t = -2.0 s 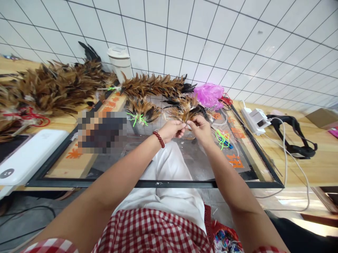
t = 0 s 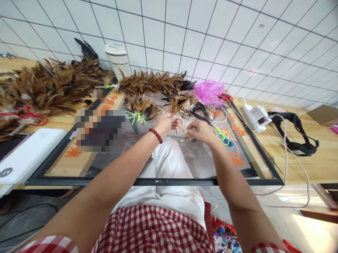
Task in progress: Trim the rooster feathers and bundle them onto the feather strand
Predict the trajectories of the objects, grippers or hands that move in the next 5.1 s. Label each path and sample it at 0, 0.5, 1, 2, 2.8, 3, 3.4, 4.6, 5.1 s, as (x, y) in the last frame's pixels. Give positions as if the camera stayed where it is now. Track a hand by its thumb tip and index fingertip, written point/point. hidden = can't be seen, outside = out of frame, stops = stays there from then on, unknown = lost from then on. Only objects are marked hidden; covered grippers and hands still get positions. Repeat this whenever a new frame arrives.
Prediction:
brown feather bundle: (175, 108) (178, 108) (188, 114) (167, 101) (186, 114) (174, 106) (165, 101) (178, 109) (183, 112)
left hand: (177, 116)/(179, 119) (181, 118)/(182, 120) (185, 128)/(183, 132) (170, 110)/(173, 112) (185, 126)/(184, 130) (177, 115)/(178, 117) (170, 108)/(172, 111) (181, 117)/(181, 119) (186, 123)/(185, 126)
right hand: (186, 130)/(188, 130) (188, 126)/(186, 128) (188, 124)/(185, 126) (187, 132)/(182, 133) (187, 126)/(185, 126) (194, 120)/(192, 119) (186, 125)/(184, 126) (189, 116)/(188, 117) (185, 120)/(184, 121)

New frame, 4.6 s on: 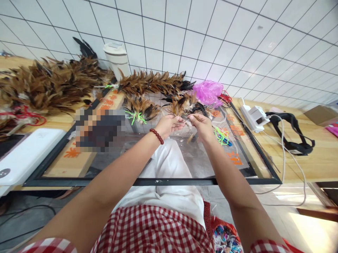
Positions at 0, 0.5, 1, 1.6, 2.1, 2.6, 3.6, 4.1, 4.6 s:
brown feather bundle: (177, 109) (183, 112) (171, 105) (178, 111) (182, 114) (180, 120) (179, 122) (168, 123) (169, 125)
left hand: (181, 117)/(181, 119) (186, 123)/(185, 126) (175, 113)/(177, 114) (182, 120)/(183, 122) (184, 123)/(184, 125) (184, 128)/(181, 129) (181, 113)/(182, 116) (173, 108)/(172, 111) (176, 110)/(175, 114)
right hand: (189, 116)/(188, 117) (185, 120)/(184, 122) (187, 125)/(186, 125) (185, 120)/(189, 117) (190, 119)/(188, 118) (184, 126)/(180, 125) (177, 123)/(180, 131) (227, 123)/(226, 122) (226, 127)/(226, 130)

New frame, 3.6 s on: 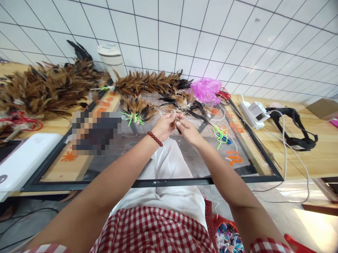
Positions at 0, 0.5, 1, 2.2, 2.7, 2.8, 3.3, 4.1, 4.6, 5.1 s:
brown feather bundle: (176, 122) (165, 123) (166, 125) (168, 126) (172, 127) (173, 129) (180, 128) (177, 122) (187, 138) (181, 124)
neon green string: hidden hidden hidden (223, 111) (179, 115) (179, 117) (181, 118) (186, 121) (190, 132) (185, 122)
left hand: (178, 113)/(178, 115) (169, 108)/(168, 111) (172, 110)/(171, 114) (175, 112)/(173, 116) (182, 117)/(180, 121) (185, 119)/(182, 124) (187, 120)/(185, 125) (181, 121)/(180, 126) (190, 140)/(188, 145) (184, 120)/(183, 125)
right hand: (173, 123)/(177, 130) (226, 120)/(224, 120) (225, 125)/(225, 128) (227, 112)/(230, 111) (181, 115)/(179, 112) (181, 119)/(177, 117) (181, 114)/(183, 117) (196, 107)/(195, 107) (187, 116)/(184, 117) (183, 122)/(185, 124)

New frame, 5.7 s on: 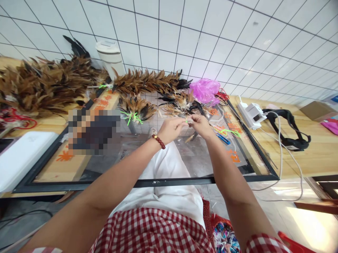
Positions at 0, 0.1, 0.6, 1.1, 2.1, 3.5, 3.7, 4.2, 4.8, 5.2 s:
brown feather bundle: (183, 124) (179, 121) (178, 115) (173, 123) (181, 126) (176, 121) (177, 123) (178, 124) (178, 116) (173, 106)
neon green string: (187, 121) (182, 119) (178, 112) (174, 111) (186, 122) (177, 121) (178, 122) (179, 122) (179, 116) (177, 108)
left hand: (185, 124)/(186, 127) (180, 118)/(181, 120) (182, 116)/(181, 124) (182, 115)/(178, 118) (187, 125)/(180, 132) (177, 117)/(179, 118) (178, 118)/(180, 118) (178, 118)/(180, 119) (173, 109)/(172, 113) (182, 127)/(184, 126)
right hand: (184, 120)/(186, 124) (182, 122)/(184, 126) (185, 116)/(184, 111) (183, 116)/(184, 119) (187, 114)/(186, 116) (179, 121)/(179, 122) (181, 118)/(179, 118) (184, 122)/(184, 122) (181, 124)/(181, 110) (180, 106)/(177, 105)

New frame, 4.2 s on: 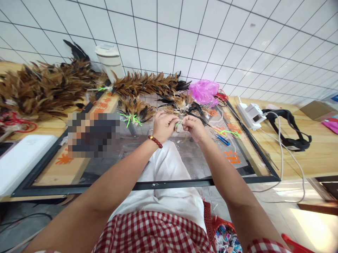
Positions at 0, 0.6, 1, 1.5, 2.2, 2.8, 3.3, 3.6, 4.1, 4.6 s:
brown feather bundle: (178, 125) (178, 117) (173, 108) (137, 110) stops
neon green string: (179, 123) (178, 117) (176, 109) (133, 123) stops
black feather bunch: (196, 110) (196, 110) (196, 110) (196, 110) (196, 110) (196, 110) (196, 110) (218, 105) (206, 110) hidden
small tan feather bunch: hidden hidden hidden hidden (171, 117) (186, 128) (176, 117) (174, 114) stops
left hand: (177, 119)/(179, 121) (172, 111)/(171, 114) (182, 128)/(183, 127) (182, 134)/(187, 134) (172, 119)/(174, 117) (188, 133)/(188, 135) (181, 119)/(178, 124) (179, 117)/(177, 121) stops
right hand: (183, 123)/(184, 123) (180, 126)/(181, 111) (179, 108)/(176, 107) (151, 106)/(141, 99) (194, 128)/(193, 131) (191, 125)/(192, 127) (201, 121)/(204, 121) (219, 113)/(219, 117) (207, 107)/(204, 106) (210, 104)/(213, 105)

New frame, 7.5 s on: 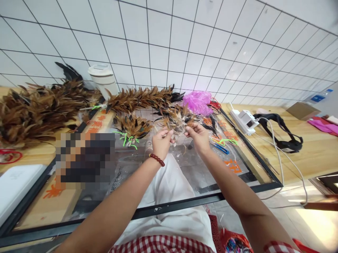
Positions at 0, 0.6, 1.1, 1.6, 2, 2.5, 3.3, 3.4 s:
small tan feather bunch: (172, 124) (177, 125) (172, 124) (176, 124) (179, 126) (178, 126) (167, 124) (169, 125)
left hand: (174, 130)/(174, 133) (179, 137)/(180, 141) (175, 131)/(175, 134) (181, 135)/(179, 137) (182, 137)/(180, 140) (182, 135)/(182, 137) (171, 127)/(170, 130) (174, 129)/(173, 131)
right hand: (186, 127)/(188, 126) (187, 127)/(189, 123) (181, 137)/(180, 138) (180, 134)/(181, 135) (183, 130)/(184, 125) (182, 133)/(183, 136) stops

